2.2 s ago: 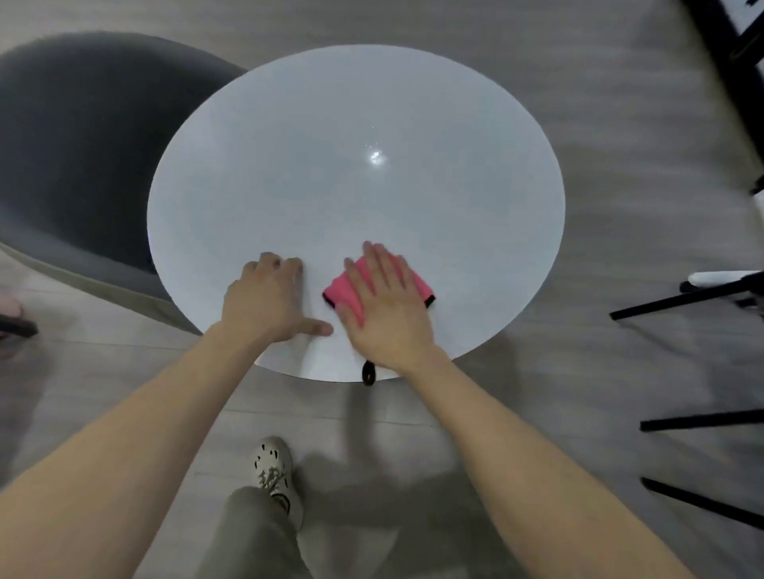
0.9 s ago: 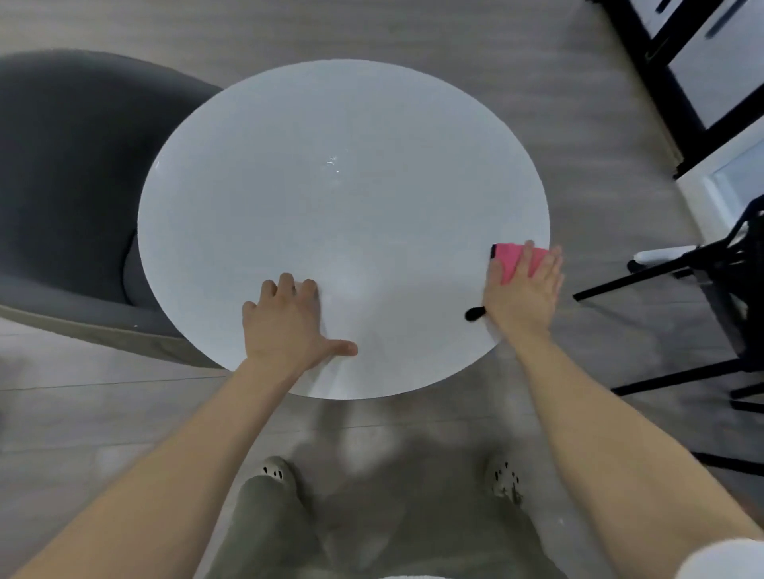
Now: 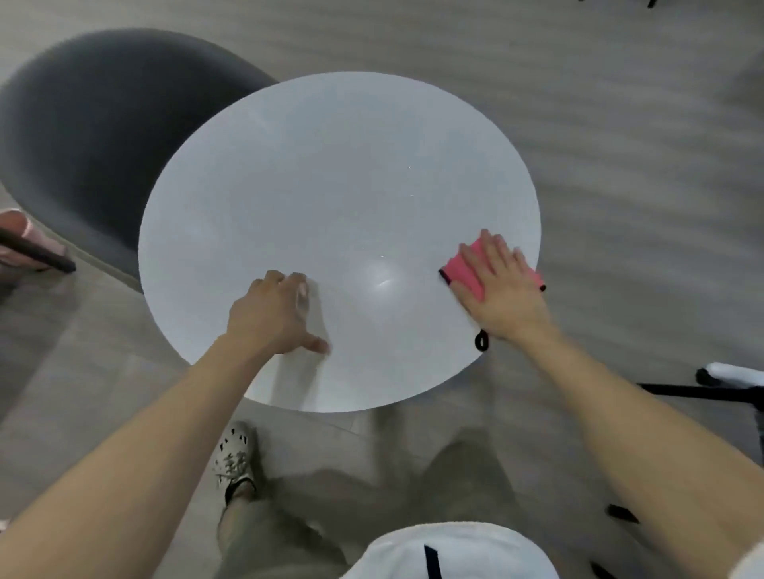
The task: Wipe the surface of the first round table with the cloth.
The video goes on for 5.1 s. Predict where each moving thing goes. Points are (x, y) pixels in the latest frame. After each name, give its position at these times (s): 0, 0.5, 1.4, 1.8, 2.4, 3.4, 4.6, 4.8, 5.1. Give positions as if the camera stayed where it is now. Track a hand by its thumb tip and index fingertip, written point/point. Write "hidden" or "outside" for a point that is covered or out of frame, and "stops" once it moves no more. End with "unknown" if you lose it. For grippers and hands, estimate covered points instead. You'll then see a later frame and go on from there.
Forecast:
pink cloth with black trim: (491, 273) (493, 247) (473, 232) (421, 216) (463, 183) (393, 180) (400, 114) (247, 155) (363, 108)
left hand: (336, 353)/(304, 280) (345, 354)/(314, 284) (281, 300)/(254, 225) (282, 300)/(253, 222) (295, 239)/(268, 182) (274, 197)/(269, 129) (271, 180)/(260, 128) (242, 189)/(221, 141) (211, 195)/(190, 168)
right hand: (455, 280)/(467, 243) (464, 243)/(479, 212) (441, 213)/(471, 199) (396, 210)/(405, 193) (441, 167)/(471, 156) (374, 166)/(406, 151) (377, 108)/(395, 88) (226, 166)/(223, 146) (337, 98)/(359, 82)

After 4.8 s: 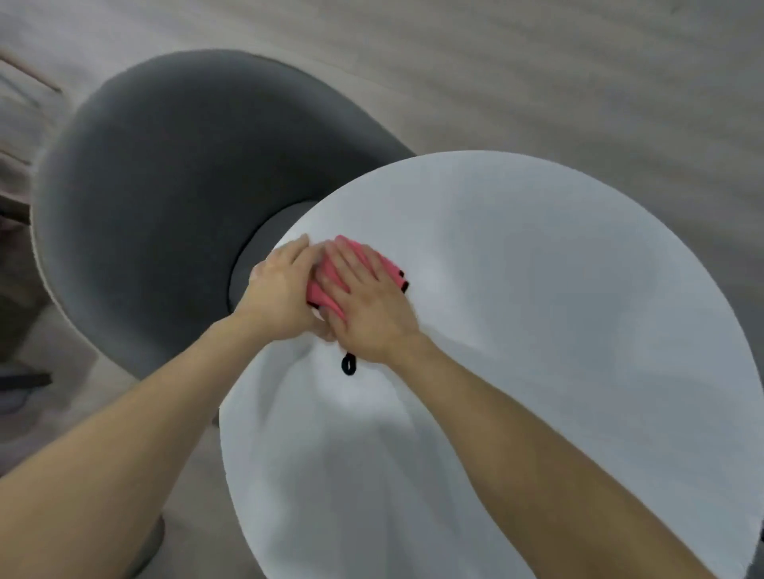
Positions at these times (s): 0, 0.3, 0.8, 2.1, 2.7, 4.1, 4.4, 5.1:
pink cloth with black trim: (353, 278) (520, 223) (417, 197) (518, 200) (567, 212) (712, 397) (616, 223) (640, 252)
left hand: (345, 337)/(318, 245) (304, 328)/(274, 265) (301, 325)/(269, 245) (413, 335)/(399, 224) (436, 343)/(441, 230) (505, 396)/(590, 305) (497, 386)/(580, 313) (500, 389)/(585, 313)
right hand: (326, 299)/(322, 259) (487, 205)/(518, 174) (387, 188)/(409, 156) (494, 193)/(507, 160) (542, 204)/(560, 170) (678, 374)/(728, 353) (588, 215)/(616, 184) (615, 247)/(635, 217)

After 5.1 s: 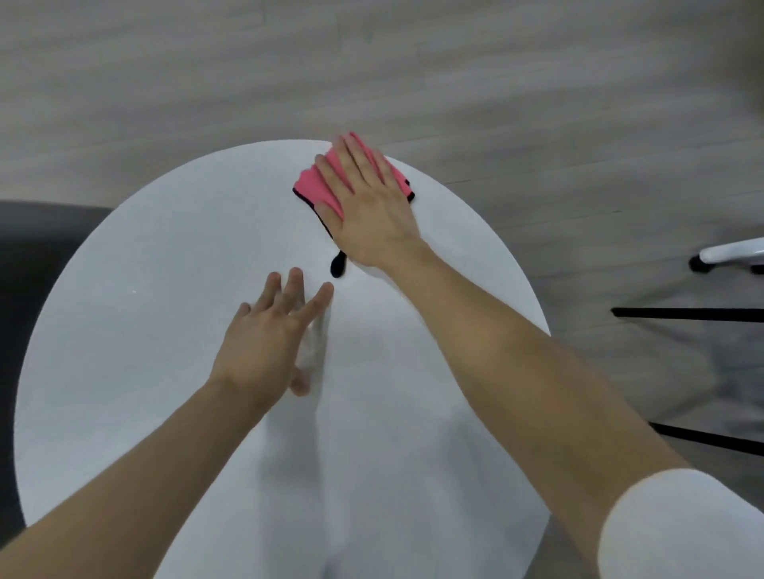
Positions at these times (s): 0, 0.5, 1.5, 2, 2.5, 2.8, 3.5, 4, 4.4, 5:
pink cloth with black trim: (353, 183) (412, 198) (462, 383) (447, 365) (349, 294) (364, 367) (234, 288) (192, 375) (186, 463) (72, 466)
left hand: (309, 381)/(330, 270) (306, 382)/(328, 271) (456, 499)/(339, 422) (456, 497)/(335, 421) (452, 497)/(327, 423) (456, 499)/(329, 428) (445, 502)/(327, 428) (340, 567)/outside outside outside
right hand: (323, 194)/(330, 153) (381, 207)/(391, 162) (467, 414)/(415, 399) (460, 396)/(406, 390) (362, 323)/(310, 323) (385, 399)/(332, 401) (239, 318)/(188, 314) (205, 396)/(143, 409) (206, 489)/(151, 504) (56, 519)/(13, 488)

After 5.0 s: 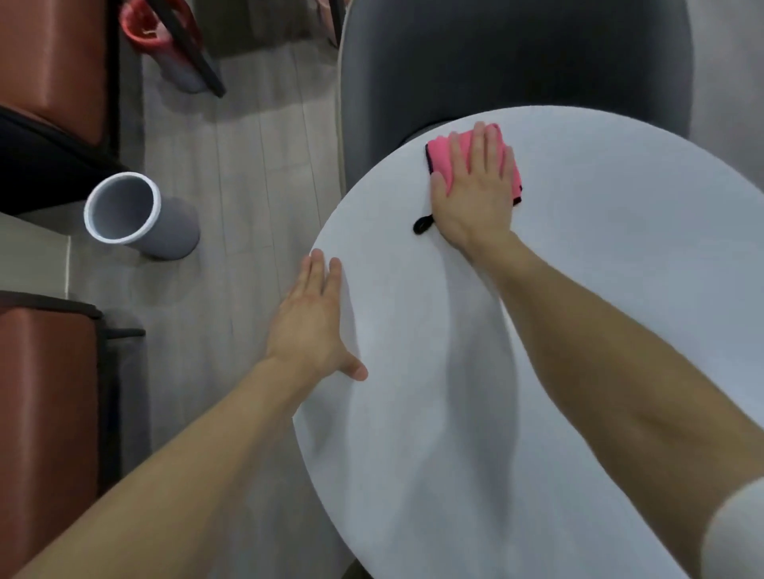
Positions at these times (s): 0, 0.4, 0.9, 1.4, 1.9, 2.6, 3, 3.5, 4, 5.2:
pink cloth with black trim: (474, 170) (599, 240) (658, 455) (494, 545) (388, 517) (398, 404) (359, 270) (312, 343) (324, 368) (302, 269)
left hand: (377, 372)/(330, 247) (377, 375)/(330, 249) (373, 377)/(331, 253) (364, 361)/(345, 259) (288, 281)/(301, 283) (358, 167)/(392, 187) (397, 183)/(418, 196) (355, 193)/(413, 224) (356, 190)/(414, 226) (392, 219)/(385, 249)
right hand: (437, 168)/(453, 127) (568, 228)/(601, 191) (630, 423)/(693, 406) (479, 511)/(543, 517) (372, 482)/(427, 490) (404, 371)/(447, 402) (358, 245)/(395, 258) (285, 330)/(276, 382) (327, 323)/(305, 399) (285, 269)/(280, 298)

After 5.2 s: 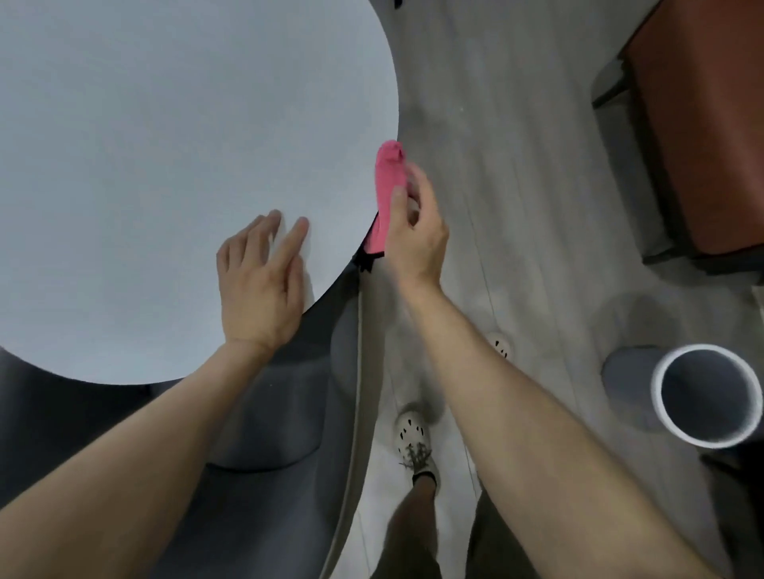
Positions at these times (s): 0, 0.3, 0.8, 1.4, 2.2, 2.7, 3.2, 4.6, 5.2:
pink cloth with black trim: (389, 197) (363, 223) (378, 170) (382, 158) (365, 217) (379, 79) (359, 12) outside outside
left hand: (290, 253)/(299, 220) (288, 257)/(297, 220) (288, 255)/(296, 218) (286, 256)/(297, 220) (284, 257)/(292, 225) (314, 46)/(292, 30) (314, 55)/(291, 34) outside outside
right hand: (403, 188)/(411, 163) (361, 229)/(379, 201) (377, 169)/(392, 148) (382, 161)/(398, 136) (362, 219)/(384, 188) (389, 84)/(396, 54) (367, 11)/outside outside outside

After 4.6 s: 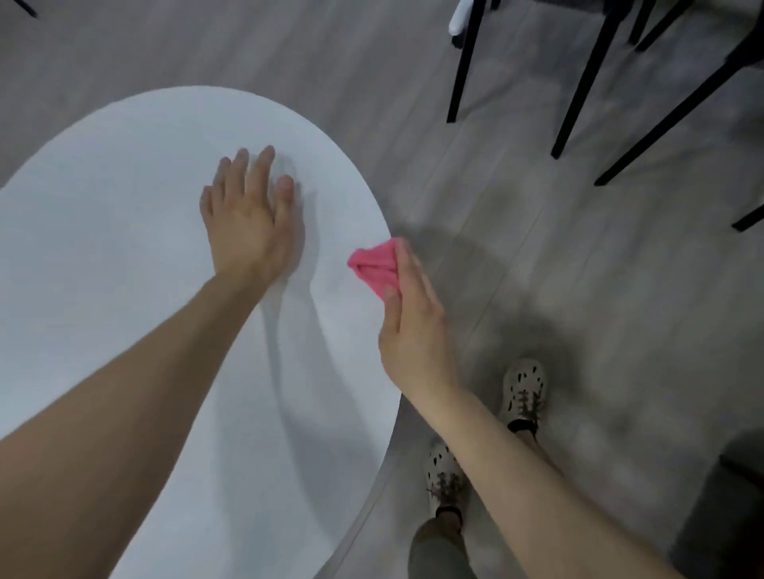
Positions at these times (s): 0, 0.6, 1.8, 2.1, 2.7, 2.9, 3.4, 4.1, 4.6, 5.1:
pink cloth with black trim: (380, 267) (334, 165) (223, 107) (209, 99) (194, 104) (162, 111) (120, 134) (50, 183) (28, 202) outside
left hand: (280, 177)/(264, 150) (287, 175)/(264, 149) (288, 187)/(268, 159) (279, 186)/(260, 163) (139, 144)/(110, 146) (140, 142)/(111, 147) (142, 142)/(113, 153) (151, 148)/(118, 156) (57, 189)/(50, 210) outside
right hand: (387, 277)/(386, 236) (345, 159)/(327, 145) (220, 97)/(206, 98) (194, 98)/(201, 102) (188, 106)/(172, 101) (150, 104)/(139, 95) (106, 130)/(108, 127) (55, 179)/(28, 176) (32, 197)/(2, 207) outside

